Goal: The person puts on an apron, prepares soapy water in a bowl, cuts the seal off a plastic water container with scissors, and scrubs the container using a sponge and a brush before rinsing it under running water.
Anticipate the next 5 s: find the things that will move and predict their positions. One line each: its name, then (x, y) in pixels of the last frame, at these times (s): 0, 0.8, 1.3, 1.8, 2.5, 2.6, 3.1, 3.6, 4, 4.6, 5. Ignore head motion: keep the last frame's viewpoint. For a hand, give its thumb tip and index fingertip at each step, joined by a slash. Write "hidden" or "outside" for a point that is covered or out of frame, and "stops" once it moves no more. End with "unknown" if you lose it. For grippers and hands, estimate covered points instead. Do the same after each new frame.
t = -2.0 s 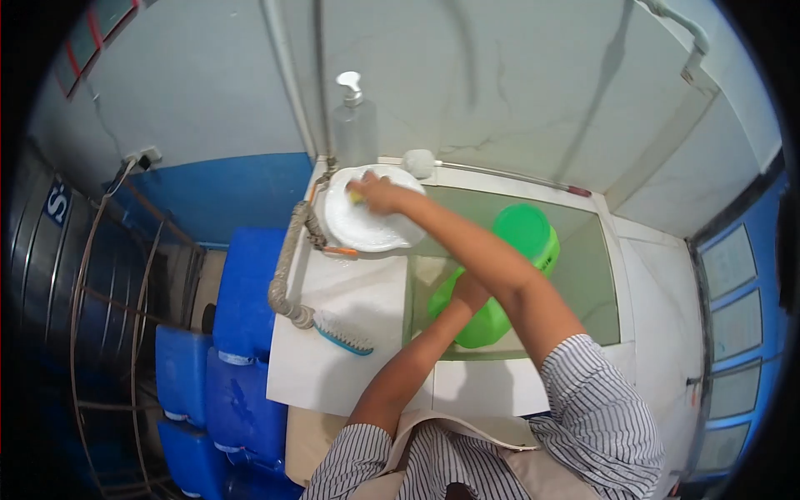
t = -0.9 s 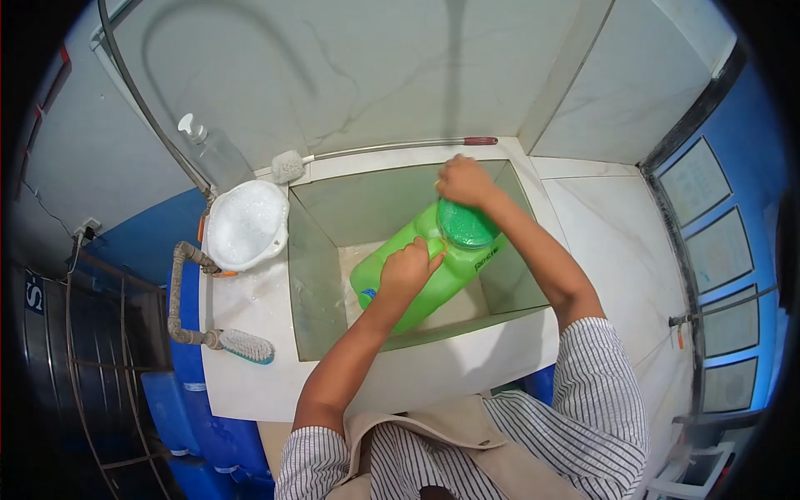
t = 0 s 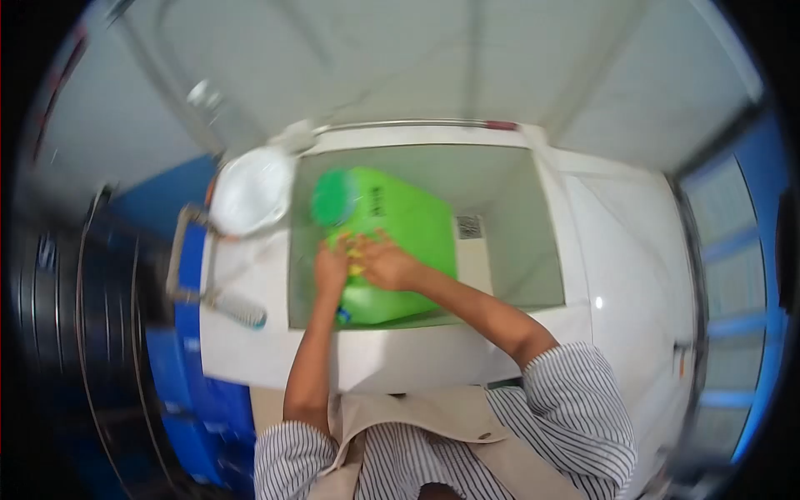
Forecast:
large green lid: (331, 197) hidden hidden hidden (318, 218) stops
small green cap: (341, 314) hidden hidden hidden hidden hidden hidden hidden hidden hidden (312, 341)
teal-handled scissors: hidden hidden outside outside (474, 434) (509, 431) (657, 451) outside outside (635, 448) (441, 362)
blue plastic cap seal: (344, 312) hidden hidden hidden hidden hidden hidden hidden hidden hidden (313, 340)
white and teal plastic seal strip: (349, 200) hidden hidden hidden hidden hidden hidden hidden hidden hidden (316, 250)
left hand: (344, 236)/(334, 242) (379, 296)/(362, 286) (581, 419)/(585, 403) (591, 489)/(599, 475) (477, 416)/(506, 414) (500, 410)/(540, 406) (656, 427)/(671, 418) unknown
right hand: (368, 271)/(353, 257) (610, 463)/(616, 454) outside outside (477, 446)/(472, 438) (507, 446)/(502, 443) (651, 457)/(647, 456) outside outside (627, 457)/(619, 454) (430, 376)/(430, 375)

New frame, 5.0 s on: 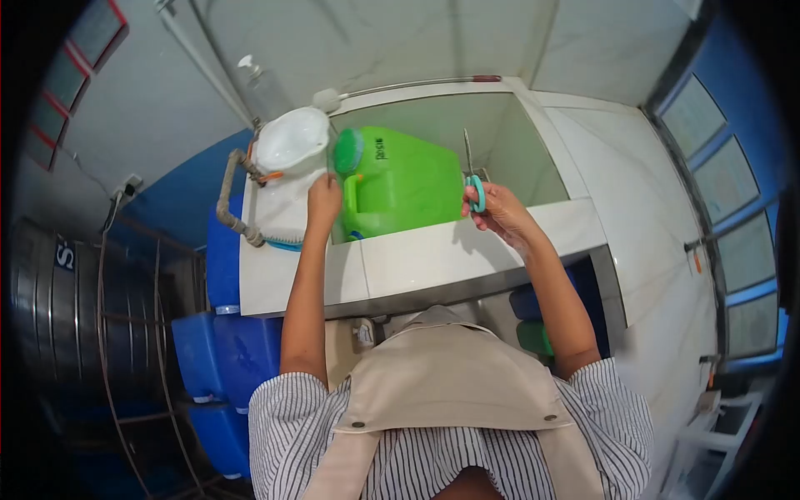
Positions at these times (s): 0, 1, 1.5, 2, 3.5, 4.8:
green plastic water container: (400, 181) (465, 166) (445, 171) (440, 173) (484, 164) (491, 159)
large green lid: (348, 151) (519, 139) (502, 164) (490, 166) (546, 161) (550, 163)
small green cap: (356, 235) (438, 178) (394, 184) (386, 190) (460, 175) (465, 173)
teal-handled scissors: (472, 177) (522, 111) (539, 133) (507, 139) (491, 128) (484, 125)
blue plastic cap seal: (358, 234) (445, 181) (394, 193) (389, 196) (466, 179) (467, 180)
white and teal plastic seal strip: (359, 150) (511, 147) hidden hidden (530, 154) (536, 153)
left hand: (332, 179)/(333, 173) (488, 162)/(487, 146) (501, 151)/(492, 140) (477, 152)/(475, 138) (443, 178)/(447, 159) (463, 189)/(460, 167)
right hand: (467, 187)/(466, 200) (522, 118)/(523, 117) (530, 132)/(528, 146) (494, 142)/(503, 141) (485, 128)/(492, 129) (477, 132)/(486, 138)

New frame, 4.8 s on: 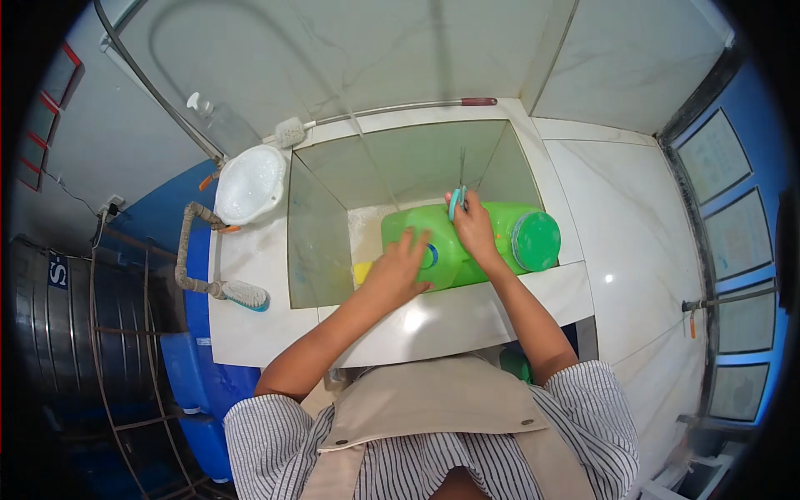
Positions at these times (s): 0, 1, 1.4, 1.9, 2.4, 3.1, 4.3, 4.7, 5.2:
small green cap: (428, 256) (386, 163) (351, 173) (343, 178) (345, 188) (345, 205) (344, 199) (352, 193) (275, 234)
teal-handled scissors: (460, 187) (400, 128) (371, 192) (367, 205) (362, 219) (351, 187) (344, 172) (361, 151) (450, 147)
blue plastic cap seal: (434, 254) (388, 168) (355, 172) (349, 176) (350, 186) (350, 202) (345, 199) (365, 178) (378, 192)
left hand: (422, 277)/(421, 250) (386, 151)/(387, 153) (358, 182)/(349, 176) (350, 185)/(343, 174) (351, 197)/(345, 185) (353, 215)/(345, 200) (354, 204)/(343, 198) (351, 191)/(352, 195) (278, 228)/(271, 228)
right hand: (449, 198)/(461, 204) (390, 119)/(395, 144) (378, 180)/(380, 222) (374, 195)/(372, 237) (361, 218)/(369, 250) (357, 203)/(366, 184) (353, 184)/(359, 169) (367, 164)/(376, 150) (447, 153)/(459, 139)

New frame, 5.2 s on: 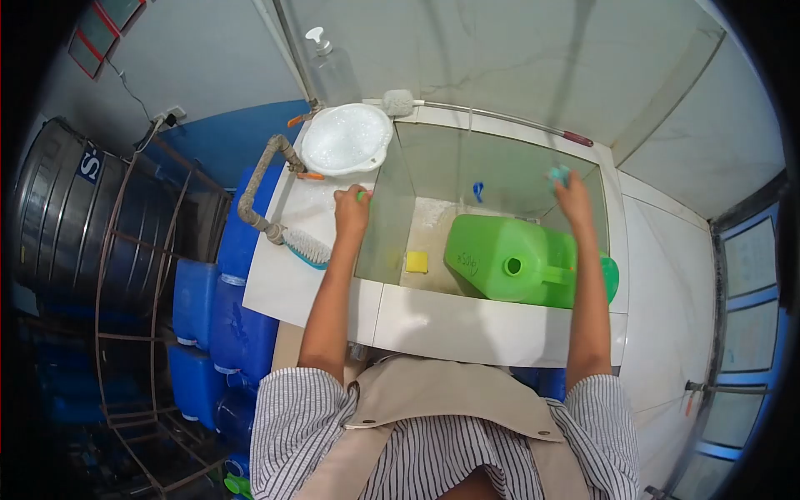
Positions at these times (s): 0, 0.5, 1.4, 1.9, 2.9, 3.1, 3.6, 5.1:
green plastic water container: (522, 260) (502, 260) (456, 254) stops
large green lid: (608, 279) (558, 273) (482, 264) (475, 264) (429, 213) (439, 207) (466, 210) (478, 207)
small green cap: (361, 196) (354, 210) stops
teal-handled scissors: (558, 174) (595, 251) (512, 186) (452, 203) (486, 219) (465, 252) (492, 241) (498, 238)
white and teal plastic seal strip: hidden hidden (498, 266) (496, 276) (414, 195) (427, 190) (451, 193) (468, 197)
left hand: (369, 191)/(359, 189) (522, 230)/(524, 223) (495, 266)/(487, 227) (467, 282)/(454, 312) (426, 209)/(413, 198) (437, 202)/(425, 189) (462, 207)/(452, 197) (476, 210)/(466, 195)
right hand: (555, 179)/(567, 170) (593, 246)/(592, 250) (520, 182)/(507, 177) (458, 215)/(460, 212) (485, 221)/(477, 238) (487, 252)/(472, 288) (524, 241)/(498, 282) (505, 244)/(509, 265)

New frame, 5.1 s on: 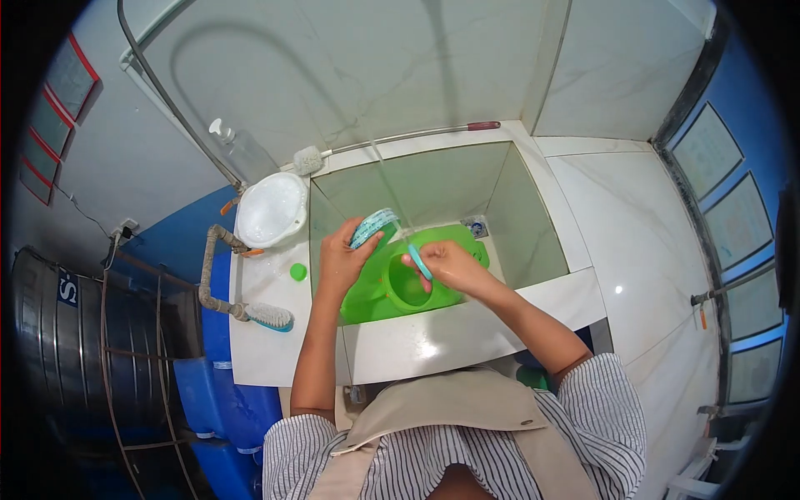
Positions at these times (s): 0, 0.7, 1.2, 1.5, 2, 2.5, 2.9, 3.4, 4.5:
green plastic water container: (412, 275) (412, 275) (412, 275) (412, 275) (412, 275) (399, 278) (467, 264) (477, 262) (477, 262)
large green lid: (375, 232) (361, 233) (376, 238) (334, 188) (219, 226) (219, 260) (293, 254) (302, 282) (404, 240)
yellow sponge: hidden hidden hidden hidden hidden hidden (312, 281) (370, 283) (337, 213)
teal-handled scissors: (412, 251) (367, 221) (404, 160) (450, 171) (334, 249) (270, 290) stops
white and teal plastic seal strip: (371, 226) (353, 230) (389, 208) (410, 202) hidden hidden hidden hidden hidden
left hand: (378, 236)/(366, 226) (367, 234)/(357, 226) (371, 248)/(360, 242) (325, 209)/(313, 203) (205, 245)/(200, 242) (203, 275)/(198, 272) (280, 260)/(274, 257) (289, 284)/(287, 271) (351, 232)/(376, 227)
right hand: (404, 256)/(422, 273) (380, 222)/(379, 207) (407, 168)/(409, 157) (450, 177)/(459, 173) (331, 255)/(333, 235) (368, 301)/(367, 292) (504, 257)/(498, 253) (364, 296)/(366, 291) (364, 232)/(359, 217)

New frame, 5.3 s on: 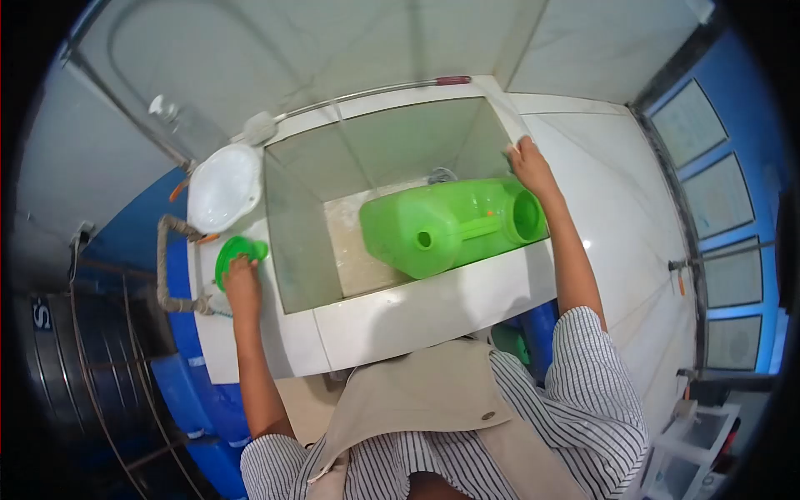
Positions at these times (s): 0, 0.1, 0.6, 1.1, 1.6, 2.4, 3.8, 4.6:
green plastic water container: (448, 225) (448, 225) (428, 225) (375, 211) (362, 222) (361, 229) (358, 236) (364, 218)
yellow sponge: (511, 151) (517, 181) (470, 186) (337, 184) (224, 191) (318, 213) (408, 192) (229, 196)
left hand: (254, 266)/(246, 259) (263, 251)/(249, 243) (444, 235)/(437, 216) (333, 207)/(324, 214) (307, 228)/(301, 241) stops
right hand: (510, 147)/(516, 144) (517, 183)/(521, 178) (474, 187)/(473, 181) (348, 194)/(340, 186) (231, 197)/(218, 193) (326, 216)/(320, 208) (400, 193)/(402, 188) (232, 335)/(220, 330)

